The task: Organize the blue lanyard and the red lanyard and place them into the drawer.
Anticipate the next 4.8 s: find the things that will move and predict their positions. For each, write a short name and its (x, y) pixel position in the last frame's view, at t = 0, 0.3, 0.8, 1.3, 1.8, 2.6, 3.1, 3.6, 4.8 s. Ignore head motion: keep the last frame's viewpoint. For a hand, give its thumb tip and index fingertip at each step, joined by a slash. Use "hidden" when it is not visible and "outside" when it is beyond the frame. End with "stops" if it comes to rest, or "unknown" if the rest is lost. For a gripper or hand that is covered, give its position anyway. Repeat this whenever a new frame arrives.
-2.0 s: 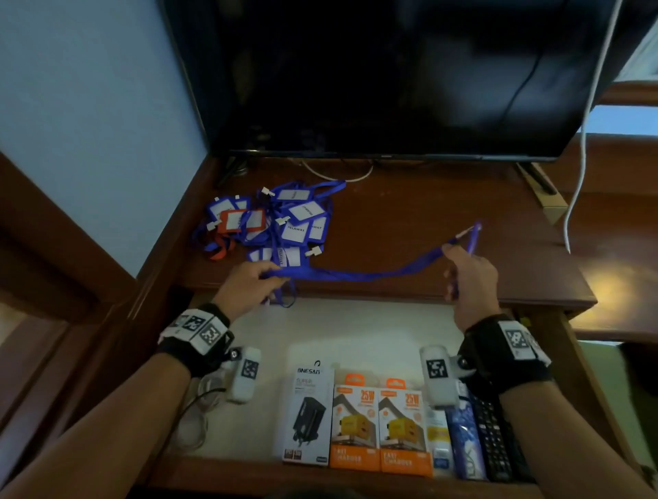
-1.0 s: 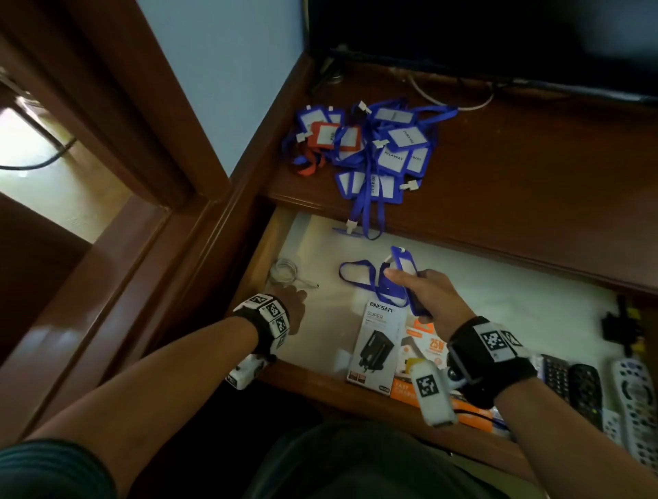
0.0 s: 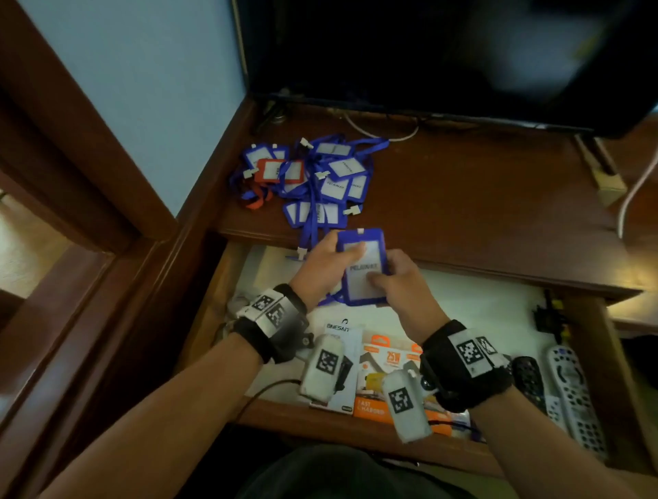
blue lanyard with badge holder: (363, 268) (399, 298) (414, 326) (401, 320) (376, 283) (401, 294) (399, 283) (401, 261) (412, 247)
left hand: (367, 239)/(361, 238) (400, 278)/(403, 265) (417, 304)/(415, 290) (396, 301)/(395, 285) (362, 277)/(353, 262) (374, 294)/(370, 271) (364, 279)/(358, 286) (373, 265)/(361, 283) (378, 253)/(386, 257)
right hand: (371, 272)/(371, 261) (426, 252)/(423, 246) (408, 279)/(407, 291) (396, 293)/(393, 298) (387, 297)/(385, 301) (416, 291)/(421, 301) (425, 290)/(431, 310) (400, 291)/(394, 301) (402, 291)/(407, 307)

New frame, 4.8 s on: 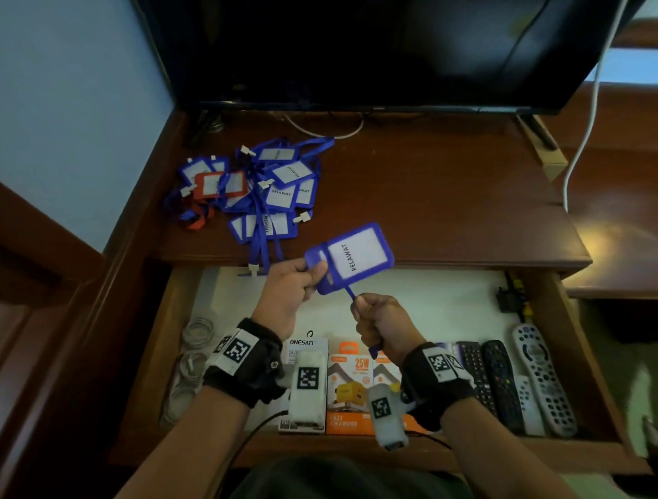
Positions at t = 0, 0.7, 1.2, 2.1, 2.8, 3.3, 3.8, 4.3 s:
blue lanyard with badge holder: (351, 258) (352, 348) (356, 329) (227, 372) (262, 402) (257, 398) (263, 405) (263, 405)
left hand: (324, 265)/(332, 268) (332, 333)/(324, 341) (327, 319)/(339, 308) (217, 359)/(209, 362) (278, 379)/(265, 376) (265, 365)/(273, 347) (233, 301)/(239, 299) (260, 235)/(263, 225)
right hand: (356, 300)/(360, 318) (345, 305)/(351, 326) (336, 307)/(344, 315) (289, 289)/(288, 299) (255, 273)/(274, 254) (253, 260)/(264, 252) (253, 262)/(252, 255) (257, 227)/(256, 228)

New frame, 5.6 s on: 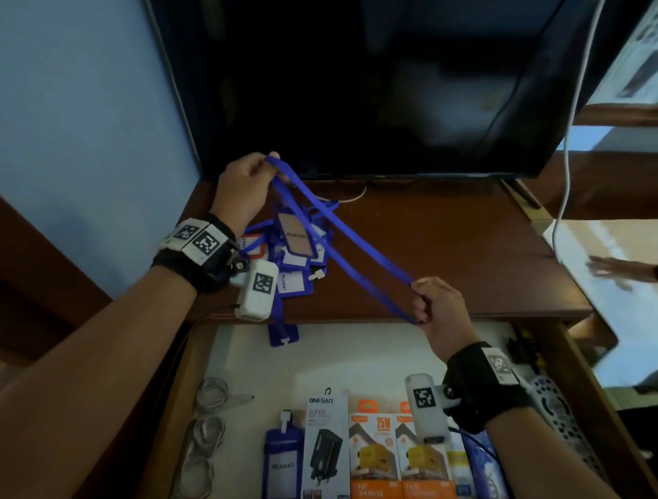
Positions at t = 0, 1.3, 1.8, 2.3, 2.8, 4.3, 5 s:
blue lanyard with badge holder: (295, 234) (373, 368) (354, 355) (353, 342) (348, 332) (363, 350) (364, 309)
left hand: (274, 155)/(283, 175) (377, 344)/(368, 323) (361, 349)/(366, 332) (360, 337)/(366, 323) (352, 326)/(357, 318) (363, 351)/(362, 344) (359, 314)/(343, 321)
right hand: (414, 289)/(420, 290) (380, 337)/(386, 353) (422, 330)/(423, 327) (387, 322)/(382, 330) (391, 309)/(383, 326) (373, 335)/(377, 348) (365, 333)/(362, 354)

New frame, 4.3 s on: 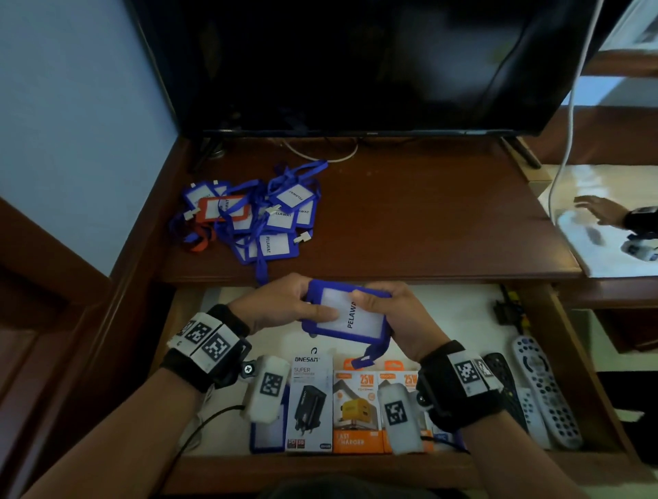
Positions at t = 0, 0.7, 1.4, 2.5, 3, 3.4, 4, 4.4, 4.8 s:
blue lanyard with badge holder: (347, 312) (350, 273) (354, 335) (336, 276) (352, 306) (362, 249) (332, 242) (260, 322) (215, 416)
left hand: (341, 311)/(342, 304) (340, 275)/(324, 281) (339, 330)/(345, 322) (338, 280)/(326, 282) (337, 298)/(337, 295) (339, 253)/(350, 240) (316, 253)/(324, 241) (249, 322)/(246, 321) (221, 393)/(203, 398)
right hand: (352, 295)/(355, 307) (345, 293)/(340, 313) (356, 296)/(366, 310) (340, 276)/(342, 297) (351, 259)/(360, 277) (353, 249)/(360, 253) (332, 261)/(330, 267) (300, 298)/(298, 310) (252, 321)/(267, 299)

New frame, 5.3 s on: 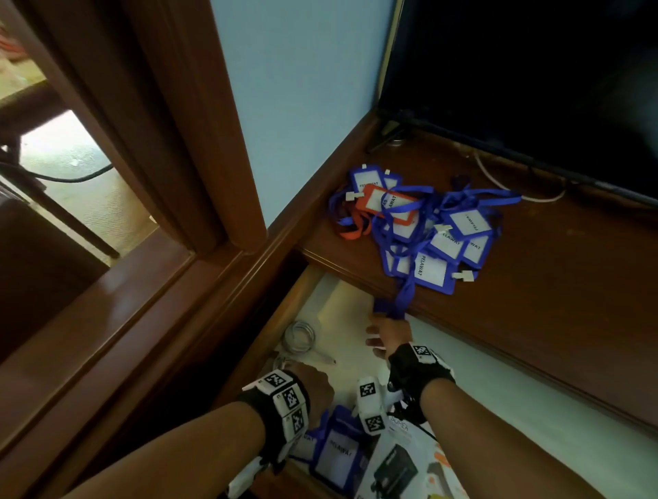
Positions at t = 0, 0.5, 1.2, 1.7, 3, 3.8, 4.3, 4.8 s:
blue lanyard with badge holder: (387, 308) (380, 333) (508, 382) (535, 459) (569, 437) (568, 455) (540, 380) (536, 468)
left hand: (315, 417)/(304, 409) (326, 399)/(325, 386) (481, 406)/(491, 320) (582, 421)/(595, 425) (546, 392)/(534, 378) (533, 441)/(529, 444) (502, 364)/(488, 379) (513, 428)/(493, 426)
right hand: (372, 320)/(366, 322) (379, 346)/(372, 358) (530, 318)/(531, 376) outside (578, 437)/(561, 436) (572, 431)/(579, 443) (525, 421)/(524, 446) (538, 434)/(536, 457)

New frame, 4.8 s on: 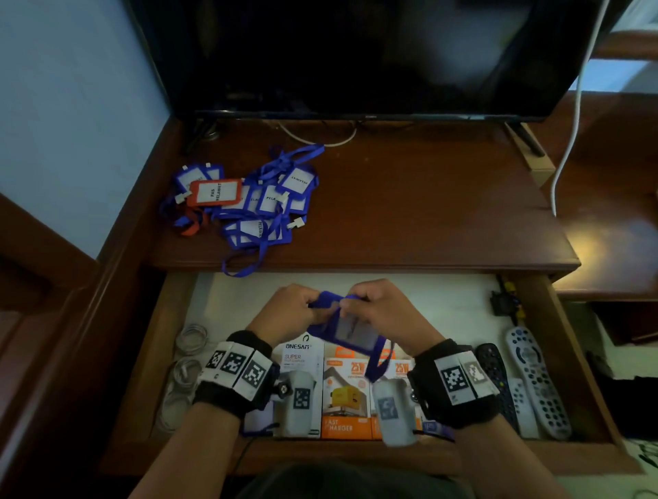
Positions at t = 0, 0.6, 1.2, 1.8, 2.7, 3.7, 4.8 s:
blue lanyard with badge holder: (350, 325) (355, 280) (327, 298) (345, 350) (295, 274) (200, 385) (219, 407)
left hand: (336, 309)/(329, 316) (334, 280)/(339, 268) (307, 314)/(309, 325) (328, 329)/(321, 338) (262, 282)/(287, 285) (210, 362)/(192, 358) (225, 385)/(232, 370)
right hand: (339, 302)/(346, 318) (356, 302)/(361, 309) (315, 319)/(318, 332) (348, 306)/(351, 320) (286, 296)/(279, 293) (219, 210)/(220, 213) (207, 202)/(234, 181)

